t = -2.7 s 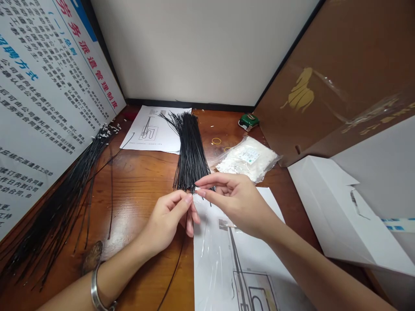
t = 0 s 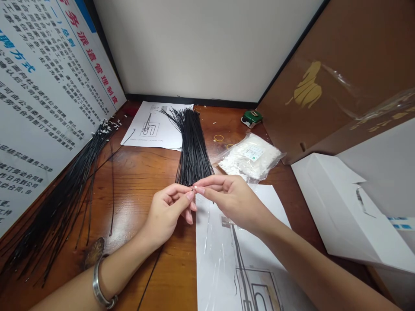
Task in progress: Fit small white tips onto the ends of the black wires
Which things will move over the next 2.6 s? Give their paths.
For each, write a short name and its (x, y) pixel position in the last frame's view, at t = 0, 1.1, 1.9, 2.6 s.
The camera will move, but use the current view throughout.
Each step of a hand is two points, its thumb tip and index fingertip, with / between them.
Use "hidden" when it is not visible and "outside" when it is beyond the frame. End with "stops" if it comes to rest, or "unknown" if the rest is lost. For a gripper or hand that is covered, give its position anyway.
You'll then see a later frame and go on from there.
small white tip: (195, 187) (195, 191) (182, 183) (181, 184)
left hand: (195, 192)/(195, 198) (197, 193)/(197, 197) (186, 185)/(184, 190) (181, 184)/(180, 189)
right hand: (196, 188)/(193, 192) (198, 190)/(201, 190) (207, 187)/(202, 186) (201, 196)/(195, 202)

